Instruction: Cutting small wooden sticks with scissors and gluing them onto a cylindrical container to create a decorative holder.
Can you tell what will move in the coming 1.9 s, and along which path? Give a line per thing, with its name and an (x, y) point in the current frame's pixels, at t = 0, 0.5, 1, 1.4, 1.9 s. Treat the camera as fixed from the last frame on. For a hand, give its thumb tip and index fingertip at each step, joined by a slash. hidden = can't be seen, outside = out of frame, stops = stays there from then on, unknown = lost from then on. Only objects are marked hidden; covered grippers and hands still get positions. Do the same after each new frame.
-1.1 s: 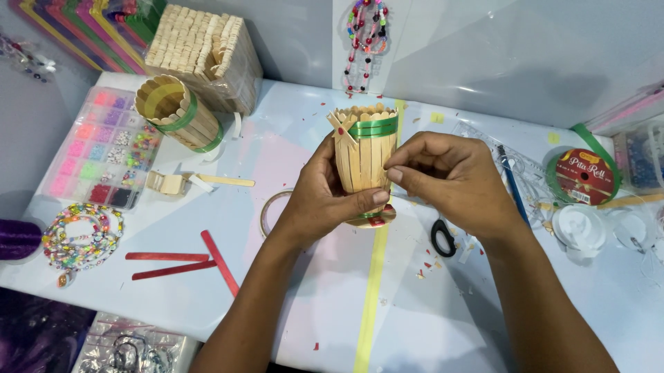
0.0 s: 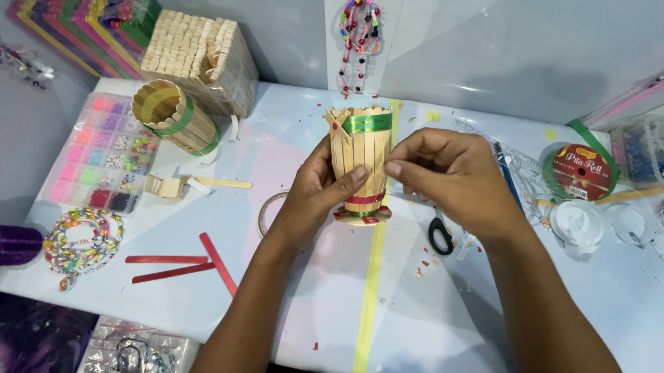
left hand: (378, 174)/(377, 130) (365, 171)/(366, 128) (367, 172)/(368, 136) (369, 174)/(369, 137) (375, 184)/(370, 140)
right hand: (393, 169)/(390, 166) (388, 168)/(392, 171) (383, 168)/(386, 170) stops

